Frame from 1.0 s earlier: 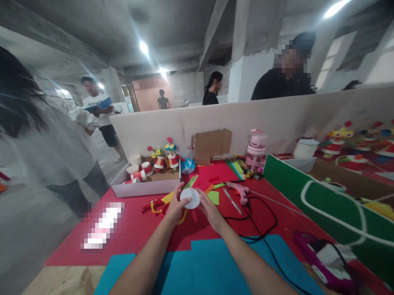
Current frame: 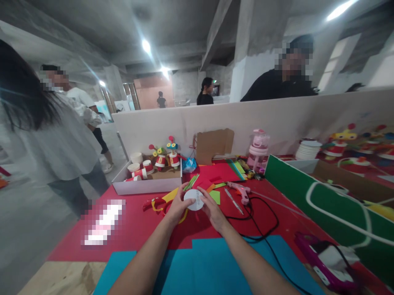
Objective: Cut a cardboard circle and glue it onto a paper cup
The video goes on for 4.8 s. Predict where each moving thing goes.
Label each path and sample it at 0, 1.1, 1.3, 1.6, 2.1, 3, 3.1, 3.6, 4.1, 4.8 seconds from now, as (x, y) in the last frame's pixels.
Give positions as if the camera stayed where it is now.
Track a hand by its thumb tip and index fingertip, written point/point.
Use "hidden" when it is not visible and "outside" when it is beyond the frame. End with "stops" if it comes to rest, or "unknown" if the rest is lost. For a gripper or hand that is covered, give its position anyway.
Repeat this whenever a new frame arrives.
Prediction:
right hand: (201, 195)/(197, 187) (203, 193)/(199, 187) (204, 192)/(198, 187) (194, 202)/(195, 188) (197, 205)/(196, 188) (197, 202)/(197, 187) stops

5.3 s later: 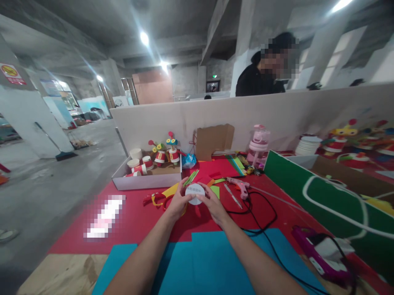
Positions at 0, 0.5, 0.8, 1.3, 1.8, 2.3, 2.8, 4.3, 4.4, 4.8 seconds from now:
red and white paper cup: (195, 194) (195, 194) (195, 194) (195, 194) (194, 188) (195, 190) (161, 182) (138, 190) stops
scissors with red and yellow handles: (184, 209) (184, 209) (184, 209) (184, 209) (184, 209) (184, 209) (184, 209) (184, 205) (185, 204) (187, 198)
left hand: (195, 195)/(188, 177) (195, 196)/(187, 177) (195, 195)/(188, 177) (195, 195)/(188, 177) (199, 197)/(189, 176) (192, 188)/(184, 173) (160, 178)/(149, 168) (195, 192)/(200, 188) (195, 197)/(201, 186) (192, 203)/(195, 194)
right hand: (197, 194)/(198, 184) (197, 195)/(198, 184) (197, 194)/(198, 184) (197, 194)/(198, 184) (206, 184)/(197, 189) (203, 188)/(197, 189) (209, 183)/(197, 185) (215, 182)/(210, 181) (216, 181)/(212, 177) (220, 182)/(221, 175)

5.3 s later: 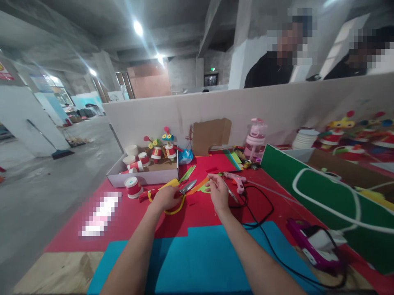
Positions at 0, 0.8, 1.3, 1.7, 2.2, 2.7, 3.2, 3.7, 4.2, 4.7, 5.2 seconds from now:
scissors with red and yellow handles: (179, 196) (182, 182) (194, 183) (203, 192) (205, 197) (204, 204) (207, 210) (207, 209) (199, 201) (142, 226) (155, 200)
pink hot glue gun: (238, 180) (238, 180) (238, 180) (237, 179) (249, 174) (247, 177) stops
slim white pen: (233, 195) (233, 195) (233, 195) (233, 195) (233, 195) (222, 187) (230, 181) (230, 182) stops
orange paper strip: (199, 186) (199, 186) (199, 186) (199, 186) (199, 186) (199, 186) (199, 186) (199, 186) (199, 186) (199, 186) (203, 178)
left hand: (179, 198)/(178, 196) (179, 189)/(178, 182) (197, 190)/(192, 185) (204, 200)/(200, 195) (206, 206)/(202, 198) (195, 211)/(199, 206) (202, 215)/(204, 207) (201, 212)/(199, 207) (193, 209)/(196, 197) (132, 238)/(141, 225) (163, 205)/(163, 205)
right hand: (210, 180)/(209, 176) (206, 180)/(204, 177) (199, 186)/(200, 176) (234, 183)/(238, 182) (248, 179)/(256, 177) (228, 193)/(231, 191) (235, 185)/(236, 183) (219, 178)/(219, 181) (227, 175)/(224, 177) (190, 206)/(189, 209) (208, 180)/(204, 181)

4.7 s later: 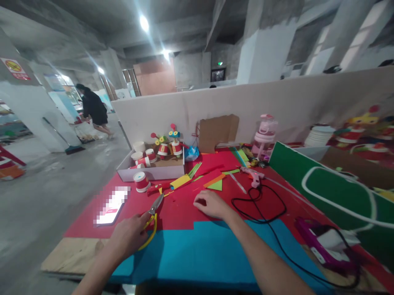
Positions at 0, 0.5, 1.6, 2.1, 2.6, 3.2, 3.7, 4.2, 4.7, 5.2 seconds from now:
scissors with red and yellow handles: (150, 218) (162, 195) (156, 203) stops
red paper strip: (210, 174) (210, 174) (207, 176) (205, 179) (206, 180) (202, 183) (207, 183) (199, 186) (196, 190) (199, 192)
orange paper strip: (214, 180) (210, 173) (210, 176) (217, 171) (214, 175) (211, 182) (210, 184) (210, 184) (210, 184) (214, 190)
left hand: (141, 229)/(150, 217) (170, 199)/(170, 200) (192, 188)/(191, 189) (190, 180)/(193, 179) (202, 187)/(200, 176) (189, 181)/(188, 183) (190, 183)/(192, 183) (179, 192)/(183, 189) (186, 194)/(187, 198) (194, 199)/(196, 198)
right hand: (196, 201)/(195, 204) (214, 177)/(210, 177) (227, 172)/(224, 172) (209, 178)/(209, 180) (210, 176)/(211, 183) (207, 179)/(207, 185) (234, 198)/(231, 199) (216, 194)/(215, 194) (209, 199)/(205, 196) (208, 200)/(206, 203)

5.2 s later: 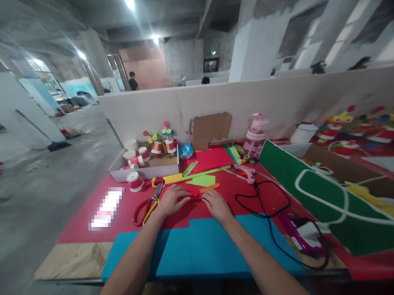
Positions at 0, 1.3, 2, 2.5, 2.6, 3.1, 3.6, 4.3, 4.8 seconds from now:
red paper strip: (195, 196) (196, 205) (195, 207) (198, 194) (199, 190) (195, 203) (194, 199) stops
left hand: (190, 199)/(192, 197) (189, 208)/(188, 208) (189, 210)/(188, 212) (180, 195)/(182, 198) (180, 194)/(181, 196) (189, 211)/(189, 212) (184, 202)/(182, 204) (185, 203)/(181, 203) (183, 203)/(182, 198)
right hand: (203, 198)/(201, 201) (202, 208)/(204, 200) (201, 211)/(199, 207) (191, 223)/(187, 209) (196, 211)/(188, 203) (201, 209)/(199, 209) (203, 201)/(204, 203) (203, 201)/(206, 202) (203, 202)/(205, 199)

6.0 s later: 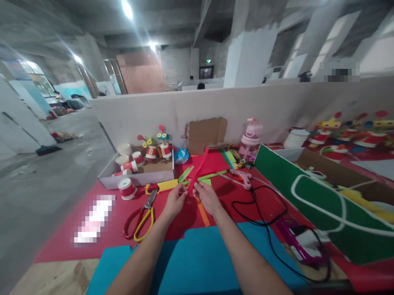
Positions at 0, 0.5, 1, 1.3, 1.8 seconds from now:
red paper strip: (196, 174) (192, 174) (182, 173) (191, 185) (198, 188)
orange paper strip: (202, 210) (202, 211) (186, 199) (180, 181) (182, 184)
left hand: (188, 192)/(186, 193) (191, 193)/(190, 199) (186, 188)/(183, 196) (193, 196)/(192, 201) (201, 204)/(200, 208)

